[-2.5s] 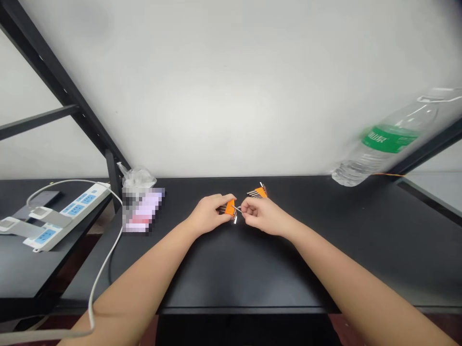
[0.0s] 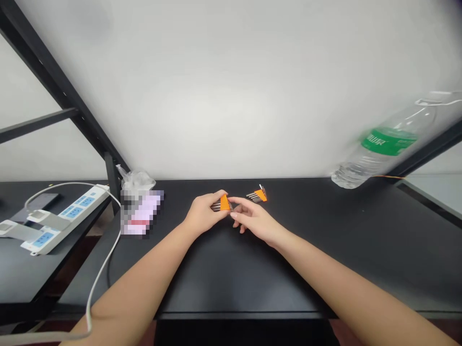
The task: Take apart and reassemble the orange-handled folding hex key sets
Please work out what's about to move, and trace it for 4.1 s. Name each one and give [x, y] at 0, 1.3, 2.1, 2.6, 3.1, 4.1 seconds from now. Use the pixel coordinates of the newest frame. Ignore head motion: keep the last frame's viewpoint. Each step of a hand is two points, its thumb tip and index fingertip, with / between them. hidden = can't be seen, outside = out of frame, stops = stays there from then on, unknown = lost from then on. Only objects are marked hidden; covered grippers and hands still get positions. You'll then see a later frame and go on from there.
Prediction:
left hand: [227, 210]/[229, 200] [226, 214]/[226, 205] [228, 215]/[235, 201] stops
right hand: [232, 214]/[228, 201] [251, 210]/[249, 215] [248, 216]/[247, 216] [248, 218]/[245, 216] [246, 208]/[248, 209] [249, 211]/[245, 210]

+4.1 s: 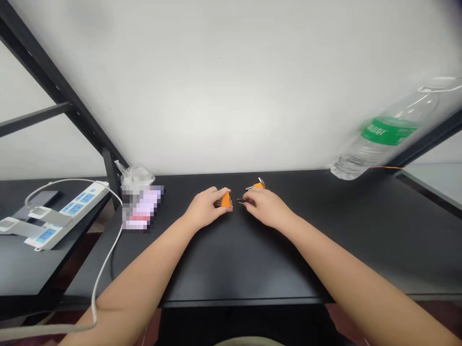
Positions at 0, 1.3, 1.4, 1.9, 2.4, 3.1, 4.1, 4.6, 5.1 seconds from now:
orange hex key holder set: [226, 201] [228, 203] [228, 203] [225, 198] [224, 199] [229, 202] [227, 199] [223, 198] [216, 193]
small metal hex key: [242, 202] [237, 199] [236, 198] [231, 199] hidden hidden hidden hidden hidden
left hand: [229, 209]/[232, 193] [227, 210]/[235, 195] [228, 211]/[236, 197] [226, 205]/[230, 191] [225, 207]/[231, 193] [227, 211]/[237, 197] [228, 206]/[233, 192] [225, 204]/[228, 189] [217, 196]/[217, 183]
right hand: [248, 204]/[244, 203] [241, 202]/[243, 205] [239, 200]/[241, 203] [234, 202]/[226, 195] [250, 202]/[249, 206] [246, 209]/[245, 208] [236, 195]/[232, 192] [243, 200]/[238, 195] [259, 192]/[256, 188]

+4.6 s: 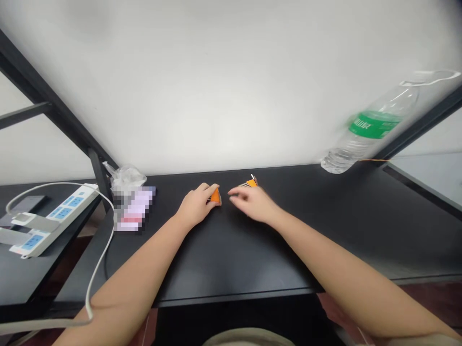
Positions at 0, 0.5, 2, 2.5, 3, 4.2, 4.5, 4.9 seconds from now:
orange hex key holder set: [215, 196] [209, 191] [203, 187] stops
orange hex key holder set: [250, 184] [246, 190] [223, 208] [223, 208] [221, 206] [218, 208] stops
left hand: [218, 202]/[220, 188] [210, 194]/[210, 182] [228, 215]/[225, 207] [228, 213]/[223, 208] [226, 214]/[221, 206] [224, 214]/[218, 208] stops
right hand: [235, 197]/[230, 192] [251, 189]/[249, 185] [236, 212]/[239, 213] [233, 213]/[232, 208] [233, 206]/[233, 206] [240, 209]/[239, 206] [246, 205]/[242, 203] [245, 202]/[242, 205]

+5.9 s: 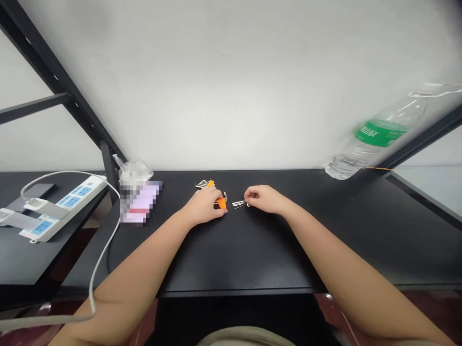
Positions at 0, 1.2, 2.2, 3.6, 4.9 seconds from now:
right hand: [250, 201]/[248, 202] [255, 200]/[253, 202] [252, 199]/[249, 198] [255, 204]/[248, 202] [254, 189]/[246, 190]

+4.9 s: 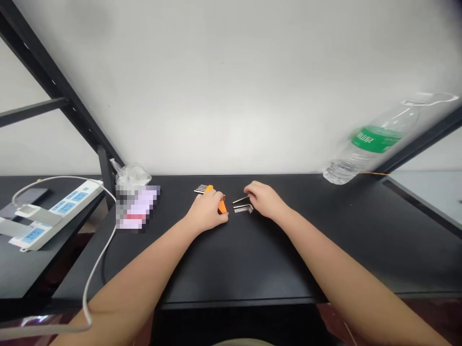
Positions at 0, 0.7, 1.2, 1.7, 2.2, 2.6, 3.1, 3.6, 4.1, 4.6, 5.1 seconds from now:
orange hex key holder set: [222, 207] [223, 207] [224, 209] [224, 206] [218, 206] [217, 208] [218, 210] [220, 207] [221, 195] [224, 198] [229, 206]
large metal hex key: hidden hidden [228, 201] [227, 198] [246, 200] [242, 205] [241, 206] [246, 205] [236, 193] [237, 192] [239, 198]
left hand: [227, 214]/[225, 202] [227, 214]/[227, 201] [230, 214]/[231, 207] [226, 201]/[228, 196] [218, 199]/[221, 200] [226, 218]/[226, 201] [225, 220]/[224, 201] [220, 217]/[223, 206] [222, 205]/[225, 189] [223, 207]/[226, 192] [228, 218]/[231, 193]
right hand: [253, 194]/[245, 196] [248, 210]/[244, 209] [235, 204]/[231, 203] [232, 200]/[229, 202] [256, 193]/[256, 196] [255, 204]/[252, 205] [249, 210]/[243, 206] [260, 207]/[259, 207] [250, 197]/[245, 196] [252, 193]/[245, 194] [248, 200]/[237, 196]

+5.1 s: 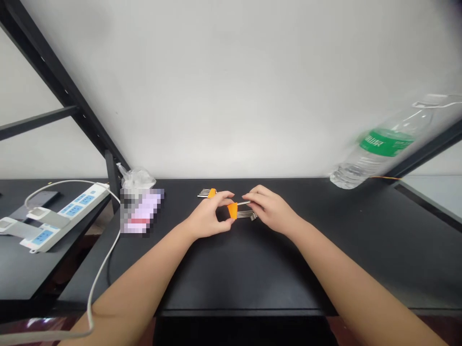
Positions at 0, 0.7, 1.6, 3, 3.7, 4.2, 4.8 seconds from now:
orange hex key holder set: [233, 210] [233, 214] [225, 206] [227, 211] [231, 216] [226, 211] [226, 209]
large metal hex key: [243, 203] [236, 206] [226, 196] [228, 201] [233, 205] [229, 200] [228, 199]
medium metal hex key: hidden hidden [254, 209] [239, 207] [236, 211] [231, 205] [229, 203]
medium metal hex key: hidden hidden hidden hidden hidden [246, 214] [239, 206]
left hand: [232, 223]/[234, 197] [238, 225]/[238, 216] [231, 217]/[228, 207] [233, 222]/[224, 218] [235, 226]/[232, 220] [233, 221]/[229, 212] [231, 219]/[226, 213]
right hand: [252, 204]/[241, 201] [243, 210]/[235, 211] [265, 210]/[263, 210] [254, 208]/[242, 211] [244, 218]/[240, 219] [258, 213]/[257, 216] [251, 205]/[245, 209]

